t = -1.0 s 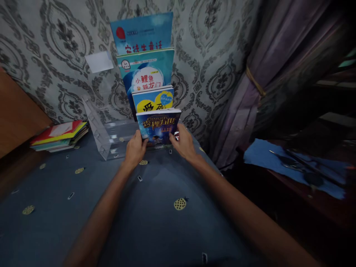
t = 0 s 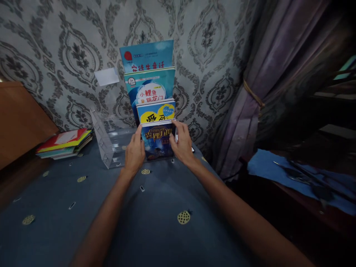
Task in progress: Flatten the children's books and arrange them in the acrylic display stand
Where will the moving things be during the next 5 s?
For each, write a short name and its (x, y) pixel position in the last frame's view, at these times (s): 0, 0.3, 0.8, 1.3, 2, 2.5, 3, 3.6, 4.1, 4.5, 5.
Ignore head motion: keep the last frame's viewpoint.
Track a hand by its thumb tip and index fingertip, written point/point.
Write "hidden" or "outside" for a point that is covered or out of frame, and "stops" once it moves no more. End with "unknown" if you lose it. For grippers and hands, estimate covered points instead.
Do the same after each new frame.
thin red picture puzzle book: (63, 139) (63, 139) (63, 139) (63, 139) (63, 139) (63, 139) (63, 139) (65, 137) (66, 137) (62, 140) (56, 145)
left hand: (142, 141)/(142, 124) (143, 139)/(139, 126) (142, 140)/(146, 132) (142, 142)/(146, 130) (123, 139)/(127, 128) (114, 136)/(122, 131) (87, 133)/(92, 129) (76, 141)/(73, 138) (84, 140)/(83, 137) unknown
right hand: (173, 134)/(170, 120) (172, 134)/(170, 120) (173, 132)/(171, 124) (174, 132)/(171, 124) (179, 125)/(182, 115) (144, 165)/(141, 173) (118, 207)/(114, 214) (120, 207)/(115, 214) (123, 210)/(118, 213) (122, 206)/(115, 213) (119, 205)/(114, 213)

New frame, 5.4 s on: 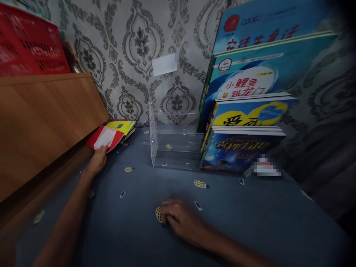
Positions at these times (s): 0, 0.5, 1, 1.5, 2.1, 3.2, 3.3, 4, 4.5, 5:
thin red picture puzzle book: (106, 139) (107, 152) (110, 165) (122, 183) (119, 181) (152, 215) (157, 219) outside outside outside
left hand: (104, 156)/(109, 147) (103, 173)/(110, 163) (106, 184)/(113, 173) (115, 217)/(124, 199) (108, 173)/(102, 170) (134, 204)/(122, 200) (140, 208)/(127, 205) (205, 220)/(193, 208) (238, 224)/(231, 205) (219, 205)/(215, 203)
right hand: (169, 219)/(166, 229) (169, 219)/(166, 230) (184, 217)/(181, 227) (223, 202)/(221, 211) (228, 212)/(227, 224) (230, 193)/(221, 197) (230, 191)/(221, 193) (236, 185)/(226, 187) (239, 185)/(228, 186) (231, 225)/(217, 211)

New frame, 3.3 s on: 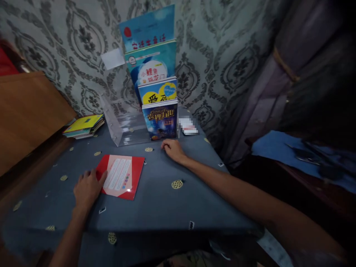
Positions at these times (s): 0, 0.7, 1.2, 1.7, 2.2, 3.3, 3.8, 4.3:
thin red picture puzzle book: (118, 176) (163, 186) (174, 186) stops
left hand: (105, 172)/(97, 175) (148, 167)/(144, 164) (165, 163)/(165, 155) (155, 155)/(156, 156) (152, 162)/(158, 155) (153, 160)/(157, 154) stops
right hand: (166, 147)/(160, 150) (171, 143)/(165, 146) (172, 143)/(166, 145) (161, 164)/(155, 160) (160, 165)/(153, 158) (158, 163)/(156, 155) (167, 162)/(165, 154) (181, 157)/(176, 153)

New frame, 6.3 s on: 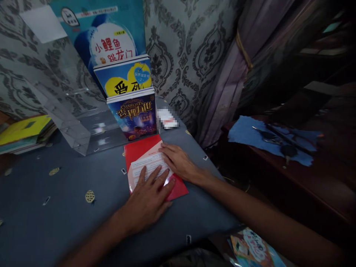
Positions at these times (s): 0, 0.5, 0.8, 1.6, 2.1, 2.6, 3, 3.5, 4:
left hand: (172, 203)/(175, 182) (153, 144)/(160, 144) (155, 146)/(162, 140) (158, 152)/(164, 147) (162, 163)/(173, 161) (172, 191)/(188, 191) (173, 194)/(186, 191) (166, 187)/(167, 185) (134, 160)/(132, 150)
right hand: (163, 155)/(157, 152) (169, 146)/(161, 142) (169, 147)/(161, 141) (169, 146)/(162, 139) (170, 144)/(164, 140) (169, 145)/(163, 142) (169, 147)/(163, 144) (163, 166)/(156, 163) (161, 170)/(153, 163)

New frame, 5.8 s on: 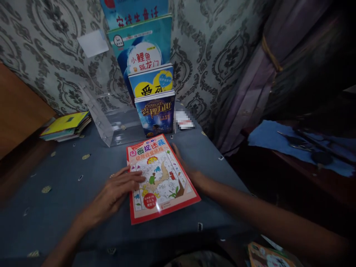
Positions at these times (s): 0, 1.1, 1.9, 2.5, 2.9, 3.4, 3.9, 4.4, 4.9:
left hand: (129, 189)/(141, 189) (134, 155)/(139, 149) (134, 154)/(138, 149) (138, 154)/(142, 149) (162, 152)/(166, 146) (166, 159)/(172, 156) (171, 187)/(182, 186) (169, 201)/(183, 195) (165, 222)/(170, 202)
right hand: (161, 166)/(158, 155) (142, 159)/(133, 156) (148, 156)/(146, 150) (163, 140)/(157, 140) (165, 138)/(158, 137) (165, 138)/(158, 138) (164, 140)/(157, 139) (161, 147)/(155, 146) (164, 186)/(154, 175)

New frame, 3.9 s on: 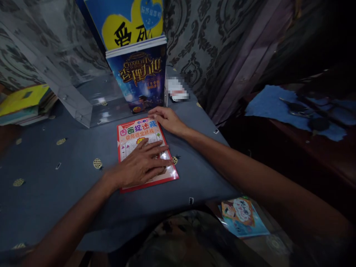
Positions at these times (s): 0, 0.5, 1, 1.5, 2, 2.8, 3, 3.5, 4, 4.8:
left hand: (162, 168)/(174, 164) (161, 181)/(175, 173) (157, 202)/(161, 182) (129, 206)/(132, 190) (127, 206)/(132, 191) (123, 201)/(130, 191) (121, 199)/(129, 192) (124, 184)/(129, 179) (124, 183)/(129, 173) (123, 136)/(127, 128)
right hand: (153, 116)/(145, 115) (150, 124)/(143, 123) (154, 167)/(144, 157) (143, 187)/(129, 180) (150, 211)/(140, 185) (133, 193)/(126, 190) (128, 189)/(118, 186) (122, 180)/(113, 177) (120, 162)/(112, 161) (127, 137)/(120, 126)

